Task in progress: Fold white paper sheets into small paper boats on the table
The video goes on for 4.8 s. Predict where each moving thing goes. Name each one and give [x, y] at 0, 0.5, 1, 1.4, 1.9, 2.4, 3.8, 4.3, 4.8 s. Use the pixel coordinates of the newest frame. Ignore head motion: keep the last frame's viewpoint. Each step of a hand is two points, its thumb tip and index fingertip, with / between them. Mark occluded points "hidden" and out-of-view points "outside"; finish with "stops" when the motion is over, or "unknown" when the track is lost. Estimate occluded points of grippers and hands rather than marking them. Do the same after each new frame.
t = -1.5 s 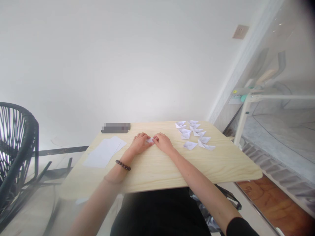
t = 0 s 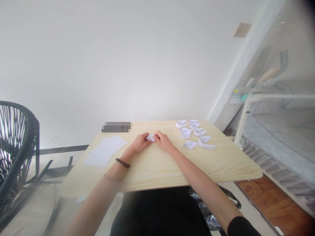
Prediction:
left hand: [152, 142]/[151, 140] [152, 141]/[151, 141] [150, 136]/[150, 137] [151, 136]/[151, 138] [152, 137]/[152, 138] [151, 136]/[151, 137] [148, 132]/[148, 132] [148, 133]/[151, 134] [152, 139]/[149, 137]
right hand: [155, 137]/[154, 138] [154, 137]/[153, 137] [154, 137]/[153, 137] [154, 137]/[153, 138] [155, 137]/[153, 137] [155, 136]/[153, 137] [158, 133]/[156, 132] [160, 131]/[158, 131] [160, 131]/[157, 131]

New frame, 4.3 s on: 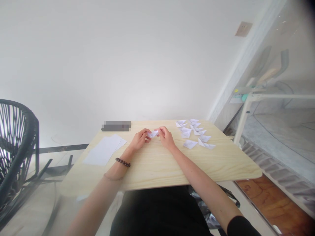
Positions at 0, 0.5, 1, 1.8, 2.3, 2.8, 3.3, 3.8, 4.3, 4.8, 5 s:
left hand: [148, 132]/[151, 133] [152, 138]/[149, 136] stops
right hand: [160, 131]/[158, 131] [161, 130]/[157, 130] [157, 136]/[154, 133] [154, 137]/[151, 136] [154, 136]/[153, 135] [155, 135]/[155, 134] [156, 134]/[156, 134] [157, 133]/[154, 134] [154, 136]/[153, 133] [154, 136]/[152, 135] [154, 137]/[152, 137]

